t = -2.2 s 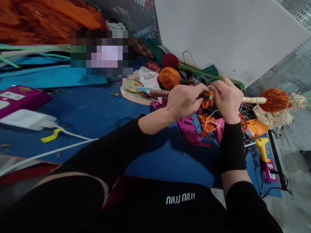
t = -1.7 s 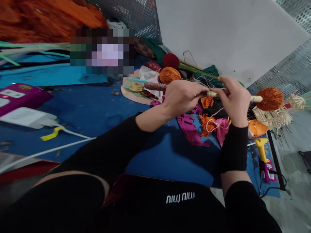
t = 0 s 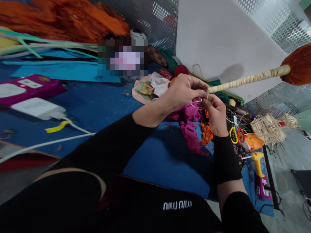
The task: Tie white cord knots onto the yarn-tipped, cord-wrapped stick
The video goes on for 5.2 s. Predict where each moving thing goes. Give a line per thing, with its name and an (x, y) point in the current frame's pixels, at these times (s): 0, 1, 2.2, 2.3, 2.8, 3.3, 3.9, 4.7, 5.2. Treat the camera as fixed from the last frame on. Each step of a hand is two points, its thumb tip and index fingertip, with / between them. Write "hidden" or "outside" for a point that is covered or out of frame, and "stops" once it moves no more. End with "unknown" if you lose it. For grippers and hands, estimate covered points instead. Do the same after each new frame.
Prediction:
cord-wrapped stick with orange yarn tip: (219, 88) (216, 82) (214, 107) (214, 107) (212, 94) (211, 102) (220, 90) (219, 86) (217, 88)
thin white cord: (202, 99) (210, 94) (213, 112) (213, 112) (236, 99) (238, 103) (207, 98) stops
left hand: (205, 93)/(209, 92) (201, 90)/(208, 87) (208, 105)/(213, 104) (209, 106)/(213, 105) (201, 92)/(206, 92) (198, 98)/(201, 98) (206, 94)/(211, 93) (208, 88)/(208, 94) (204, 93)/(208, 88)
right hand: (202, 97)/(202, 100) (213, 97)/(209, 101) (217, 97)/(214, 102) (215, 98)/(214, 102) (255, 109)/(259, 110) (276, 107)/(269, 115) (209, 98)/(208, 100) (212, 98)/(207, 103) (213, 99)/(209, 98)

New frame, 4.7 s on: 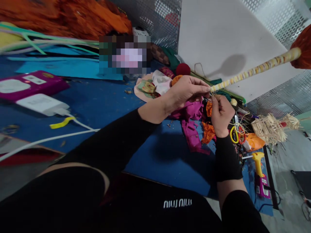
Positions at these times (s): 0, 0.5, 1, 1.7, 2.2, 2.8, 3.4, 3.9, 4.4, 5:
cord-wrapped stick with orange yarn tip: (222, 85) (219, 87) (215, 104) (218, 108) (218, 101) (218, 91) (204, 87) (221, 88) (218, 80) (219, 84)
thin white cord: (213, 96) (211, 96) (214, 101) (221, 102) (225, 99) (230, 96) (247, 99) (232, 108) (214, 93) (209, 93)
left hand: (211, 87)/(211, 93) (206, 92)/(210, 87) (206, 103)/(209, 97) (209, 106)/(213, 106) unknown
right hand: (214, 97)/(209, 102) (215, 98)/(211, 97) (218, 97)/(214, 101) (225, 96)/(224, 89) (146, 102)/(149, 83) (246, 94)/(240, 100) (286, 109)/(282, 117) (253, 98)/(255, 95) (220, 93)/(218, 102) (206, 93)/(206, 99)

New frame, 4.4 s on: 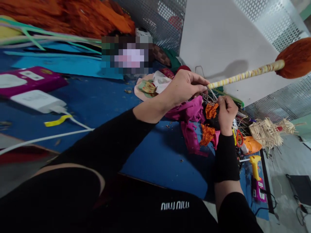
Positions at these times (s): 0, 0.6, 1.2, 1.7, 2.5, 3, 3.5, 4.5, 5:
cord-wrapped stick with orange yarn tip: (219, 83) (220, 88) (218, 91) (215, 104) (216, 110) (204, 89) (219, 103) (219, 94) (223, 94)
thin white cord: (214, 96) (209, 96) (210, 98) (213, 100) (216, 101) (241, 102) (233, 102) (209, 100) (212, 103)
left hand: (204, 86)/(210, 85) (206, 92)/(211, 91) (204, 93)/(207, 84) (206, 103)/(209, 98) (211, 108)/(214, 109) (197, 87)/(201, 87) (204, 100)/(209, 100) (207, 97)/(211, 96) (210, 96)/(215, 96)
right hand: (220, 97)/(218, 105) (207, 96)/(206, 101) (212, 101)/(207, 108) (216, 97)/(214, 99) (218, 99)/(220, 98) (271, 114)/(271, 119) unknown

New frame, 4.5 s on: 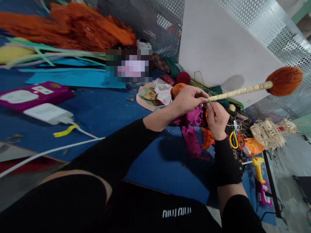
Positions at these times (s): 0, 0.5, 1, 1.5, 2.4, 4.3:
cord-wrapped stick with orange yarn tip: (218, 98) (222, 97) (224, 100) (222, 90) (215, 107) (218, 100)
thin white cord: (208, 104) (212, 106) (215, 107) (212, 98) (214, 104) hidden
left hand: (206, 101)/(210, 100) (210, 100)/(214, 99) (210, 102)/(214, 101) (205, 94)/(208, 93) (208, 106)/(210, 105) (203, 99)/(209, 97)
right hand: (210, 104)/(208, 114) (219, 97)/(215, 101) (222, 96)/(226, 113) (216, 101)/(212, 101) (218, 100)/(216, 104) unknown

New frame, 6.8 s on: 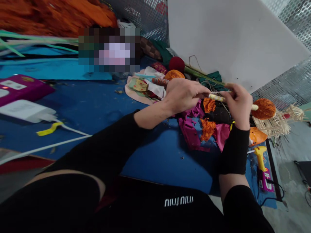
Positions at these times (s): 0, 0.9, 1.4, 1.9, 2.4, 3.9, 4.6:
cord-wrapped stick with orange yarn tip: (215, 97) (212, 87) (217, 78) (216, 80) (210, 90) (210, 99) (205, 80)
thin white cord: (221, 106) (227, 101) (204, 88) (204, 89) (208, 92) (209, 91) (230, 88)
left hand: (204, 94)/(209, 94) (194, 87)/(200, 85) (201, 84)/(207, 81) (199, 85)/(203, 83) (201, 90)/(204, 89) (213, 94)/(214, 92) (192, 80)/(198, 78)
right hand: (223, 92)/(223, 89) (252, 95)/(247, 101) (206, 86)/(206, 93) (210, 88)/(207, 95) (214, 87)/(211, 89) (201, 66)/(188, 62) (249, 96)/(249, 102)

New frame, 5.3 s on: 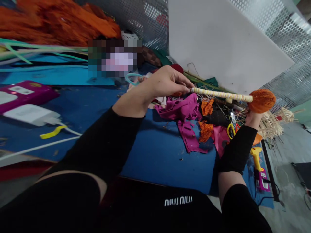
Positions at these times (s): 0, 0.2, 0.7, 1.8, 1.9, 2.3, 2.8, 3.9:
cord-wrapped stick with orange yarn tip: (202, 91) (208, 87) (213, 86) (206, 91) (206, 95) (208, 102) (209, 99) (205, 86)
thin white cord: (221, 101) (220, 100) (201, 92) (203, 95) (205, 97) (207, 95) (216, 104) hidden
left hand: (190, 92)/(193, 89) (192, 89)/(198, 86) (198, 90)/(204, 88) (198, 91)/(202, 90) (199, 94)/(203, 94) (202, 99)/(204, 99) (200, 96)/(205, 96) (188, 87)/(195, 86)
right hand: (255, 98)/(249, 100) (243, 99)/(247, 96) (205, 91)/(203, 99) (209, 92)/(205, 96) (210, 91)/(206, 95) (210, 94)/(207, 99) (218, 96)/(220, 90) unknown

